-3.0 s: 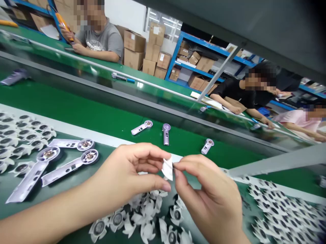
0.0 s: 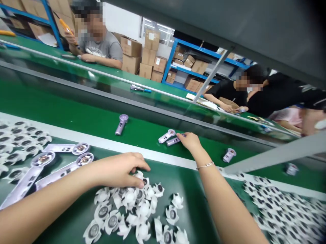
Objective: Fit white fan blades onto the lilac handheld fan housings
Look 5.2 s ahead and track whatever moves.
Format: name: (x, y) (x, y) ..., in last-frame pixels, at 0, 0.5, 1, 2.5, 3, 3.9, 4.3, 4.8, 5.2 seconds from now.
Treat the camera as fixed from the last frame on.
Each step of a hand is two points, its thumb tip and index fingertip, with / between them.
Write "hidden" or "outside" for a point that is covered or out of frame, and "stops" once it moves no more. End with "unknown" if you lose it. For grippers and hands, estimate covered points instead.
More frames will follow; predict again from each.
white fan blade: hidden (138, 163) (146, 161) (112, 113) (114, 113) (135, 136) (138, 139) (135, 140) hidden
lilac handheld fan housing: (174, 141) (111, 122) stops
lilac handheld fan housing: (167, 136) (167, 136) (167, 136) (139, 119) (129, 160) (156, 151) (157, 152) (155, 152) (183, 135)
left hand: (144, 183)/(150, 172) (146, 167)/(142, 162) (152, 161)/(150, 156) (110, 109)/(114, 103) (114, 110)/(116, 103) (141, 148)/(138, 130) (142, 146)/(138, 132) (141, 146)/(139, 133) (142, 170)/(148, 147)
right hand: (179, 133)/(183, 137) (216, 202)/(211, 201) (206, 186)/(206, 193) (134, 122)/(137, 117) (149, 149)/(131, 138) (154, 160)/(144, 161) (152, 162)/(144, 166) (149, 165)/(145, 163) (181, 142)/(181, 142)

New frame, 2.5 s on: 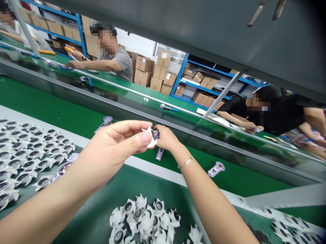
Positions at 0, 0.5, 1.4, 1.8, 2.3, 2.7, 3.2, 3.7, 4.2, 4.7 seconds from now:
white fan blade: (150, 138) (150, 136) (169, 163) (170, 165) (168, 165) hidden hidden hidden hidden hidden
white fan blade: hidden hidden hidden hidden hidden hidden (165, 207) (165, 207) (170, 181) (176, 185)
lilac handheld fan housing: (156, 134) (146, 178) (182, 175) (182, 177) (177, 174) (199, 154) (188, 158) stops
left hand: (151, 136)/(151, 127) (152, 135)/(151, 127) (178, 177)/(172, 156) (176, 173)/(169, 156) (176, 174)/(171, 158) (165, 195)/(169, 168) (166, 209)/(173, 203) (162, 209)/(171, 206) (172, 188)/(171, 180) (185, 205)/(178, 184)
right hand: (151, 137)/(154, 132) (165, 167)/(148, 154) (185, 188)/(173, 188) (184, 191)/(173, 193) (177, 192)/(171, 189) (199, 163)/(198, 162) (246, 219)/(239, 215) (241, 241)/outside (178, 186)/(177, 192) (184, 181)/(181, 187)

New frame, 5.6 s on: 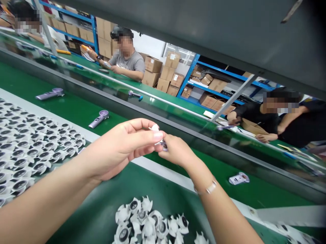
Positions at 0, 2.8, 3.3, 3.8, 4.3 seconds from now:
lilac handheld fan housing: (164, 144) (155, 143) stops
right hand: (160, 151)/(159, 140) outside/(256, 241) outside outside (227, 211)/(230, 222)

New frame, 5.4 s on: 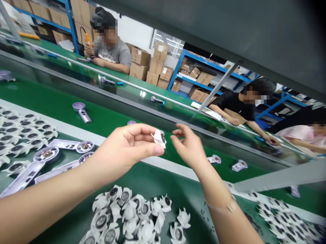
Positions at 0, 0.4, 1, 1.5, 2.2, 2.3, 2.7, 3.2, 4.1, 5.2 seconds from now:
white fan blade: (159, 138) (156, 137) (165, 158) (166, 159) hidden hidden hidden hidden hidden hidden
white fan blade: hidden hidden hidden hidden hidden hidden (122, 183) (147, 165) (159, 163) (145, 127)
lilac handheld fan housing: hidden hidden (172, 166) (171, 168) (158, 164) (160, 144) (163, 135) stops
left hand: (165, 148)/(160, 138) (161, 146)/(161, 137) (167, 172)/(171, 152) (168, 170)/(175, 154) (156, 172)/(153, 162) (133, 184)/(141, 161) (114, 192)/(119, 178) (150, 172)/(145, 165) (163, 173)/(166, 158) (149, 132)/(146, 124)

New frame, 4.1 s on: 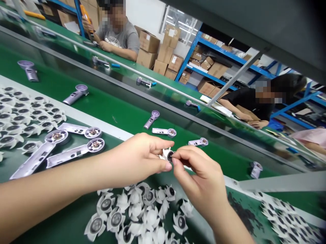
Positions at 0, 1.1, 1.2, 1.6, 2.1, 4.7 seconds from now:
white fan blade: (168, 155) (156, 115) (157, 118) (163, 140) (163, 152) hidden
lilac handheld fan housing: (164, 131) hidden hidden (171, 151) (171, 165) (130, 119)
left hand: (173, 166)/(175, 150) (162, 121)/(158, 113) (163, 129)/(158, 118) (170, 157)/(168, 139) (168, 169)/(165, 157) (130, 177)/(132, 155)
right hand: (178, 161)/(176, 166) (156, 130)/(159, 124) (156, 131)/(158, 127) (172, 158)/(174, 136) (171, 170)/(169, 138) (201, 192)/(201, 199)

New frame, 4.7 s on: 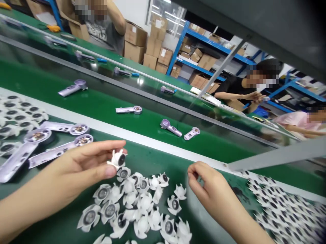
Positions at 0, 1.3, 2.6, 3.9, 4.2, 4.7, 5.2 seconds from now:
white fan blade: (118, 159) (97, 144) (97, 157) hidden hidden hidden hidden
white fan blade: hidden hidden hidden (118, 157) (115, 161) (111, 166) (112, 161)
lilac handheld fan housing: (128, 110) (112, 105) (134, 161) (169, 126) stops
left hand: (117, 166)/(120, 145) (99, 152)/(105, 138) (102, 168)/(107, 155) (119, 161)/(121, 154) (110, 161)/(115, 154) (109, 175)/(115, 162) (113, 167)/(117, 156)
right hand: (191, 175)/(191, 181) (114, 109)/(119, 100) (124, 167)/(98, 148) (201, 189)/(199, 192) (181, 173)/(181, 179) (126, 166)/(120, 170) (125, 170)/(116, 169)

